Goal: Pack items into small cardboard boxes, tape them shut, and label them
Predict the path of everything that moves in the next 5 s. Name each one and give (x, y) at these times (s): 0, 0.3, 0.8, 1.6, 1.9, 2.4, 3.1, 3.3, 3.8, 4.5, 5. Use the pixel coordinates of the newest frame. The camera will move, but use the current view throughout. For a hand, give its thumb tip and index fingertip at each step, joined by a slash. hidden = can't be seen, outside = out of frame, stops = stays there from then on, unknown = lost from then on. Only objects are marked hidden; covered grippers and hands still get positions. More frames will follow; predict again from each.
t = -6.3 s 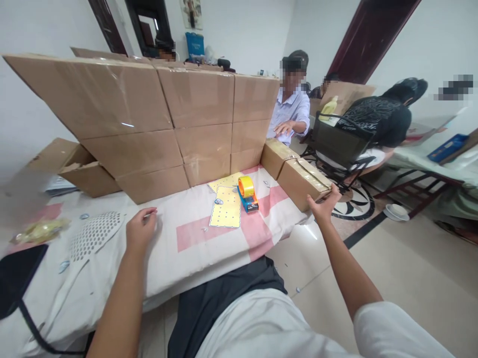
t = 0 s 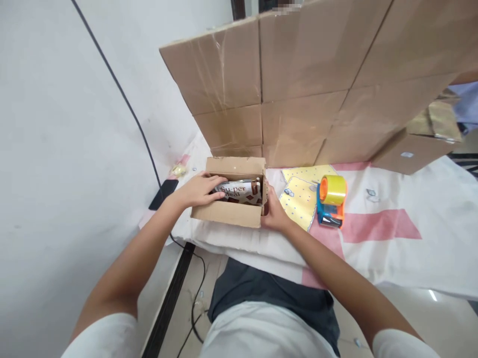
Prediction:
brown and white snack pack: (238, 190) (236, 193) (228, 198) hidden hidden hidden hidden hidden hidden hidden hidden
tape dispenser with yellow roll: (331, 201) (331, 201) (331, 201) (331, 201) (331, 201) (331, 201) (321, 199) (320, 206) (320, 214) (336, 202) (328, 207)
left hand: (224, 192)/(229, 182) (220, 197)/(227, 183) (186, 190)/(188, 172) (201, 193)/(191, 179) (203, 193)/(197, 165) (228, 208)/(225, 190) (239, 216)/(235, 208) (291, 227)/(289, 217) (313, 239)/(314, 243) (317, 270)/(311, 269) (309, 251)/(308, 252)
right hand: (250, 216)/(264, 178) (251, 215)/(263, 178) (252, 215)/(258, 183) (281, 184)/(270, 183) (264, 167)/(258, 160) (259, 186)/(252, 183) (316, 198)/(318, 192) (315, 207)/(314, 194) (340, 208)/(316, 214) (385, 174)/(343, 183) (352, 169)/(328, 184)

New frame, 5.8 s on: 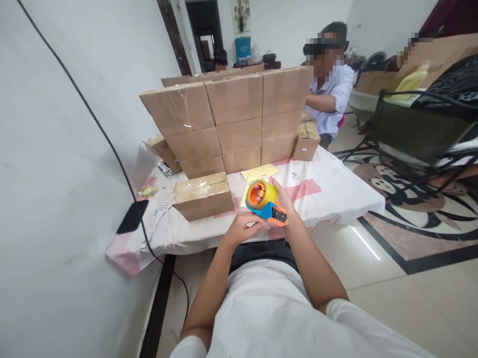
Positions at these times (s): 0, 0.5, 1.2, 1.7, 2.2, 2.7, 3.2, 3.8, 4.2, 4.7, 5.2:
tape dispenser with yellow roll: (265, 201) (257, 196) (269, 181) (276, 179) stops
strip of clear tape: hidden hidden (256, 218) (251, 215) (248, 208) (209, 203) (161, 208) (180, 195) (179, 193) (182, 194) hidden
left hand: (264, 221)/(265, 228) (259, 216)/(263, 220) (258, 210)/(260, 214) (253, 207)/(255, 212) (247, 205)/(249, 210) (207, 206)/(207, 199) (153, 232)/(162, 235) (183, 209)/(184, 201) (180, 202)/(177, 195) (178, 203)/(175, 197) (182, 191)/(178, 185)
right hand: (270, 176)/(258, 187) (272, 189)/(255, 203) (282, 172)/(273, 179) (275, 176)/(280, 179) (254, 195)/(253, 193) (202, 191)/(209, 198) (164, 182)/(171, 187) (178, 185)/(179, 184) (174, 183)/(184, 180) (181, 177)/(187, 179) (187, 173)/(191, 170)

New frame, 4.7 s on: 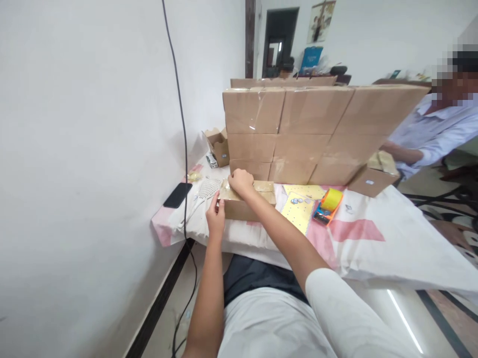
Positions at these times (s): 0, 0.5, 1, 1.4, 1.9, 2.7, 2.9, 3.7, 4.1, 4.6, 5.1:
small cardboard box: (249, 200) (247, 199) (248, 200) (290, 211) (387, 203) (383, 199) (384, 199) (386, 198) (386, 198) (390, 196) (388, 195)
small blue and white sticker: hidden hidden hidden hidden hidden hidden hidden (318, 197) (366, 214) (399, 217) hidden
left hand: (222, 199)/(220, 192) (227, 189)/(225, 181) (221, 190)/(222, 183) (212, 204)/(228, 202) (218, 202)/(231, 203) (223, 201)/(233, 204) (239, 199)/(241, 200) (314, 197)/(315, 199) (353, 213)/(364, 208) (379, 212)/(392, 202) (394, 215)/(396, 202)
right hand: (229, 174)/(233, 178) (238, 173)/(241, 171) (262, 214)/(277, 181) (307, 238)/(330, 211) (376, 212)/(426, 217) (368, 218)/(425, 215) unknown

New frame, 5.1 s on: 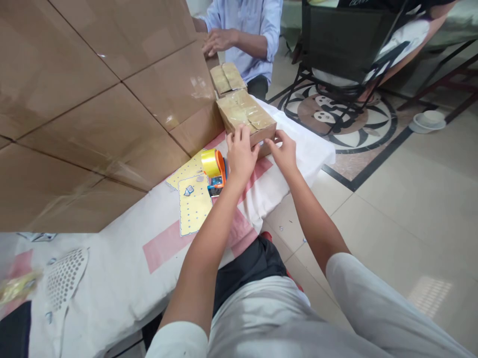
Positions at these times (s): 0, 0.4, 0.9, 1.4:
left hand: (258, 142)/(252, 127) (260, 143)/(253, 126) (259, 144)/(253, 127) (260, 157)/(249, 128)
right hand: (263, 139)/(268, 136) (259, 143)/(268, 137) (265, 140)/(267, 137) (280, 149)/(278, 153)

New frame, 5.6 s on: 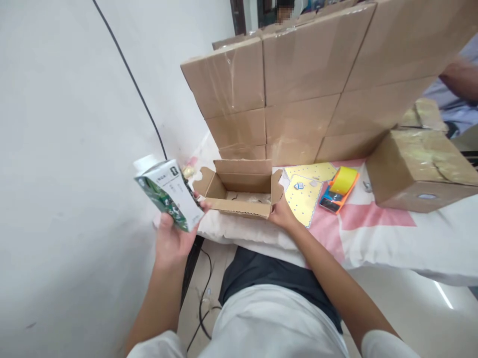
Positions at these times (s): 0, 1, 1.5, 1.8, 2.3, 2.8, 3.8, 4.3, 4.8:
green and white drink carton: (169, 193) (245, 198) (246, 199) (246, 200) (241, 199) (241, 199) hidden hidden hidden
left hand: (166, 209)/(182, 189) (238, 203)/(245, 192) (237, 203)/(245, 195) (237, 203)/(245, 195) (234, 178)/(230, 182) (203, 218)/(208, 192) (236, 196)/(238, 188) (234, 197)/(236, 187) (239, 196)/(241, 189)

